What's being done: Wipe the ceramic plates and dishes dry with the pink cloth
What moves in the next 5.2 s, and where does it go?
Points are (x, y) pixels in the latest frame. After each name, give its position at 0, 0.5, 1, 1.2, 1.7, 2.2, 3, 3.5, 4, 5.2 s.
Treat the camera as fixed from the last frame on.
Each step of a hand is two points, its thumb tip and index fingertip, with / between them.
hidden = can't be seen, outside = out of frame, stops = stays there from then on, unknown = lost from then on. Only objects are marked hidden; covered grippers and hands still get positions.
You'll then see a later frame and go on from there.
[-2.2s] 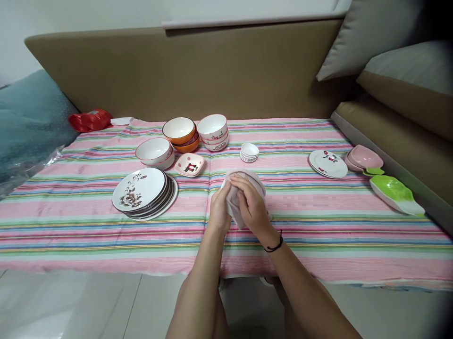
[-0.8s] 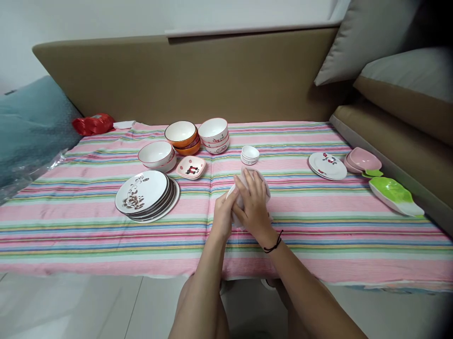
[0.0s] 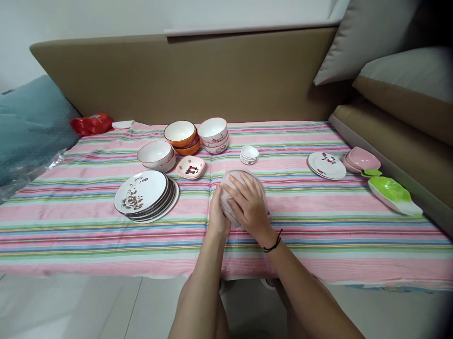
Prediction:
white plate with red flowers: (238, 198) (233, 192) (238, 200) (237, 198) (240, 199) (241, 199) (236, 194) (243, 186) (246, 186) (263, 185)
pink cloth: (243, 196) (251, 201) (250, 196) (247, 196) (249, 197) (247, 201) (246, 202) (246, 209) (262, 199) (258, 218)
left hand: (221, 184)/(229, 181) (212, 184)/(224, 179) (221, 183)/(238, 182) (214, 184)/(232, 182) (228, 184)/(235, 182) (225, 183)/(243, 186) (213, 183)/(230, 181) (224, 183)/(234, 182) (220, 181)/(241, 184) (256, 192)/(244, 176)
right hand: (231, 199)/(224, 185) (245, 193)/(250, 173) (233, 198)/(233, 177) (224, 205)/(219, 187) (235, 198)/(230, 184) (235, 196)/(231, 188) (253, 188)/(256, 172) (260, 184)/(246, 182) (263, 181)/(265, 167) (275, 180)/(256, 173)

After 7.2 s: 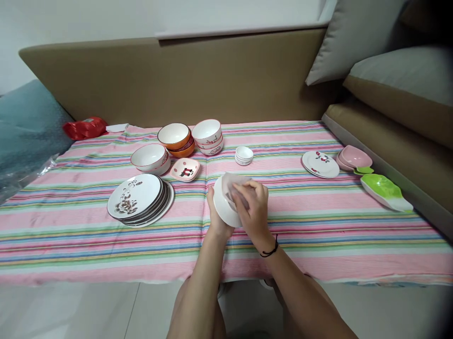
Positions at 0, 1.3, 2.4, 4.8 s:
white plate with red flowers: (232, 200) (223, 197) (209, 195) hidden
pink cloth: (239, 191) (228, 185) (222, 198) hidden
left hand: (212, 185)/(235, 182) (206, 186)/(208, 179) (196, 188)/(191, 178) (229, 193)/(231, 187)
right hand: (237, 195)/(233, 185) (257, 189)/(250, 192) (232, 219)/(232, 222) unknown

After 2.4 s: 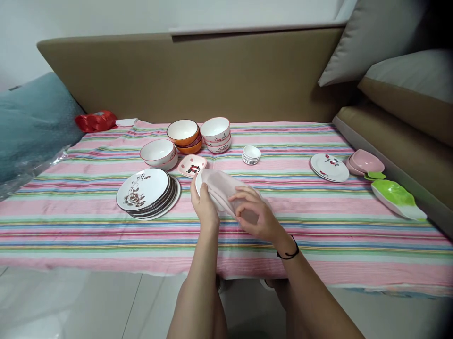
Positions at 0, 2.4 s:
left hand: (203, 184)/(198, 174) (237, 191)/(239, 184)

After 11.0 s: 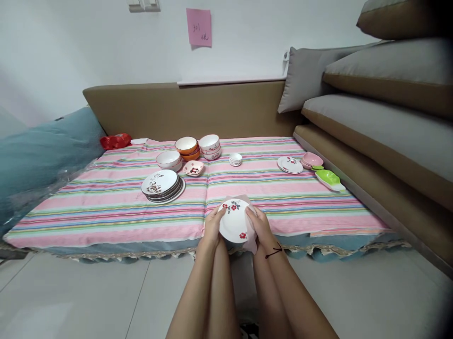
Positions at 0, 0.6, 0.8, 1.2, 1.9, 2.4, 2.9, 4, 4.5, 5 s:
white plate with red flowers: (235, 221) (238, 215) (240, 218) (234, 209) (238, 213) (239, 218) (236, 216) (237, 209) (237, 210) (240, 212)
pink cloth: (250, 236) (250, 234) (253, 236) (252, 231) (258, 222) (258, 224) (252, 226) (247, 225) stops
left hand: (226, 209)/(228, 204) (227, 206)/(228, 204) (230, 208)/(231, 204) (222, 203)/(221, 201) (225, 205)/(225, 202) (227, 207)/(229, 204) (224, 207)/(226, 203) (241, 218)/(224, 200) (240, 220)/(223, 201) (236, 218)/(226, 202)
right hand: (245, 209)/(243, 209) (251, 207)/(245, 204) (255, 205)/(243, 205) (256, 204)/(245, 204) (269, 204)/(253, 200) (261, 210)/(257, 199) (250, 209)/(248, 208) (247, 209)/(247, 201) (248, 208)/(248, 208) (254, 208)/(252, 205)

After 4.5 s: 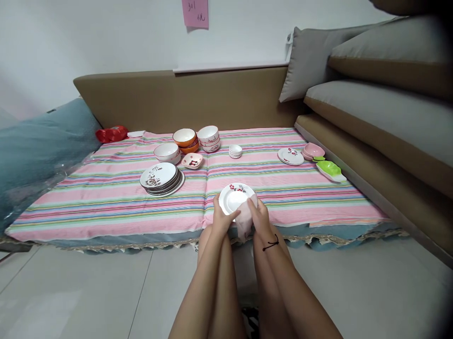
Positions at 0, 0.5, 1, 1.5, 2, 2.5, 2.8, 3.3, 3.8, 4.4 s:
white plate with red flowers: (237, 202) (240, 204) (236, 203) (234, 202) (236, 214) (233, 208) (236, 211) (237, 217) (236, 213) (240, 208)
left hand: (240, 211)/(223, 193) (236, 209)/(225, 194) (232, 208)/(220, 193) (231, 207)/(219, 193) (234, 216)/(229, 197) (231, 210)/(223, 193) (233, 214)/(227, 195) (237, 213)/(232, 199) (226, 202)/(225, 196) (229, 200)/(234, 203)
right hand: (248, 200)/(247, 199) (254, 200)/(251, 197) (259, 201)/(255, 194) (256, 202)/(254, 194) (267, 200)/(268, 197) (254, 200)/(257, 192) (248, 203)/(249, 193) (241, 208)/(242, 195) (243, 205)/(243, 195) (253, 200)/(251, 199)

